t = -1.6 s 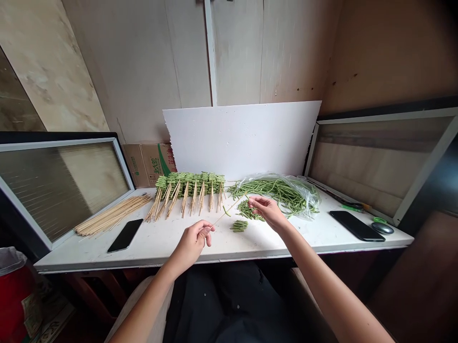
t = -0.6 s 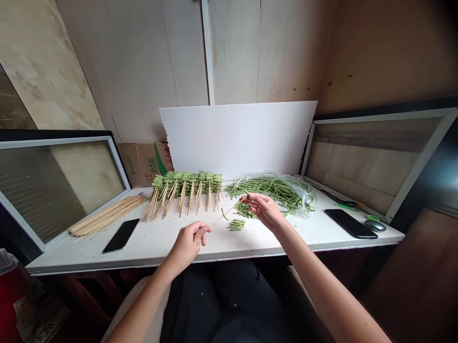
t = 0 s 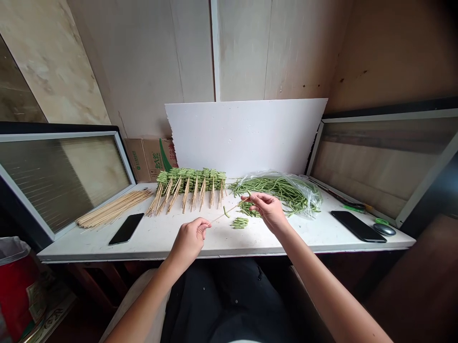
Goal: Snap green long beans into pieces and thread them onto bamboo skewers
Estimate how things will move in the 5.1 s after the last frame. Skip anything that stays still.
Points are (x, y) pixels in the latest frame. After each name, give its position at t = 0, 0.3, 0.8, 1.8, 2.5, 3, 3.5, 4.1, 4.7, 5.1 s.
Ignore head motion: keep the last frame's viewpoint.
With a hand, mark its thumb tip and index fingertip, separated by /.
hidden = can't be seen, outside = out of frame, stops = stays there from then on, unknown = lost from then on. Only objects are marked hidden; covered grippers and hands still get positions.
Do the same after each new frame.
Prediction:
short green bean piece: (250, 195) (247, 195) (241, 197) (229, 209) (229, 212) (229, 213) (226, 210) stops
left hand: (205, 223)/(210, 229) (204, 224)/(209, 229) (204, 221)/(208, 227) (203, 224)/(209, 228) (203, 223)/(208, 226) (204, 223)/(208, 227) (202, 221)/(205, 224) (199, 219)/(202, 222) (199, 220)/(202, 223) (194, 222)/(201, 223)
right hand: (251, 196)/(248, 198) (248, 199)/(246, 201) (243, 203)/(242, 200) (232, 216)/(231, 214) (243, 217)/(239, 216) (245, 219)/(244, 220) (247, 205)/(246, 205) (252, 198)/(247, 199) stops

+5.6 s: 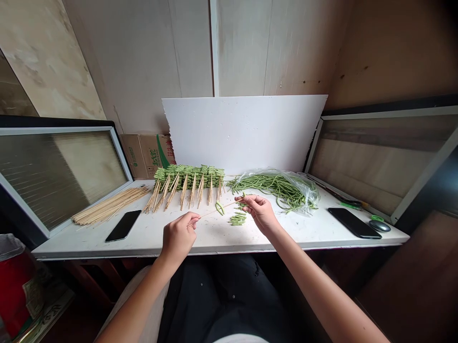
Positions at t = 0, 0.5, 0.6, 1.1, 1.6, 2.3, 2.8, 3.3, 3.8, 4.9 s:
short green bean piece: (243, 196) (229, 206) (229, 207) (226, 206) (236, 194) (245, 189) (247, 190) (246, 191) (244, 194) (227, 209)
right hand: (245, 197)/(244, 200) (230, 208)/(230, 209) (229, 209)/(229, 210) (229, 211)/(227, 210) (239, 199)/(236, 198) (250, 190)/(246, 191) (249, 192)/(247, 193) (247, 195)/(246, 196) (242, 198)/(241, 201) (227, 211)/(227, 215)

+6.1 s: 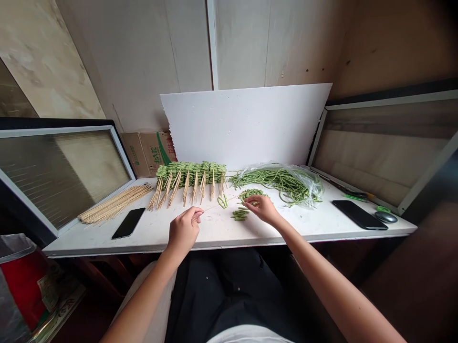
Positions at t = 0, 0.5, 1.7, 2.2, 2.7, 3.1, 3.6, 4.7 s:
short green bean piece: (243, 202) (248, 190) (247, 191) (247, 192) (247, 192) (247, 193) (246, 194) (235, 201)
right hand: (244, 204)/(243, 203) (252, 192)/(247, 191) (250, 193)/(246, 192) (249, 195)/(247, 195) (250, 192)/(246, 194) (249, 193)/(249, 197) (247, 194)/(247, 197) (237, 200)/(239, 204)

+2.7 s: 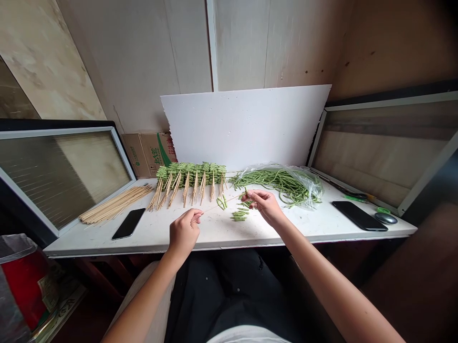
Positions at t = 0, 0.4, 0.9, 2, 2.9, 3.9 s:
short green bean piece: (246, 192) (246, 194) (245, 195) (234, 202) (229, 204) (228, 206)
right hand: (249, 193)/(245, 194) (248, 193)/(248, 197) (247, 195)/(247, 198) (237, 201)/(239, 204) (230, 206)/(230, 209) (249, 209)/(243, 209)

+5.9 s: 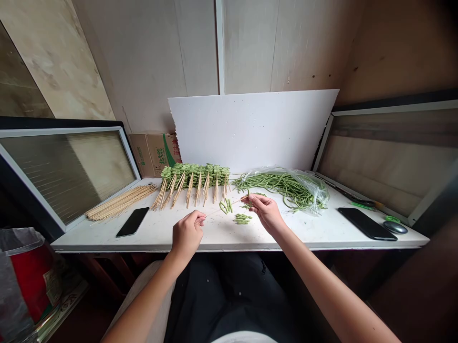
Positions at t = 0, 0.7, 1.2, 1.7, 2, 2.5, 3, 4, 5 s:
short green bean piece: (248, 195) (241, 200) (232, 203) (233, 206) (234, 207) (233, 205) (233, 205) (233, 207) (230, 204)
short green bean piece: hidden hidden hidden hidden (249, 198) (248, 195) (247, 195) (246, 200) (233, 203)
right hand: (250, 196)/(247, 197) (242, 203)/(239, 205) (242, 205)/(238, 203) (249, 215)/(249, 217) (249, 202)/(248, 197) (251, 198)/(247, 198) (250, 197)/(246, 197) (249, 199)/(247, 201) (242, 207)/(240, 205)

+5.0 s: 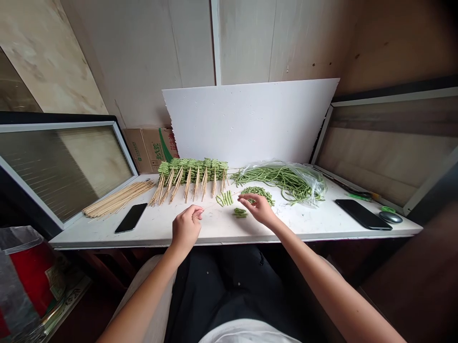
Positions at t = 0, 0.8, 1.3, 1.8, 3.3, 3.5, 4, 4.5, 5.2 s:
short green bean piece: hidden (240, 200) (245, 188) (245, 190) (244, 194) (243, 194) (238, 199) (230, 195) (233, 199)
left hand: (198, 211)/(202, 213) (199, 211)/(203, 212) (200, 212)/(203, 214) (201, 212)/(204, 214) (198, 215)/(203, 217) (198, 218)/(204, 219) (197, 222)/(206, 220) (196, 213)/(202, 214) (200, 214)/(205, 216)
right hand: (241, 201)/(238, 198) (242, 201)/(241, 198) (251, 191)/(246, 192) (249, 191)/(245, 191) (246, 194)/(242, 195) (246, 195)/(242, 196) (241, 197)/(239, 199) (245, 196)/(244, 194) (240, 206)/(241, 204)

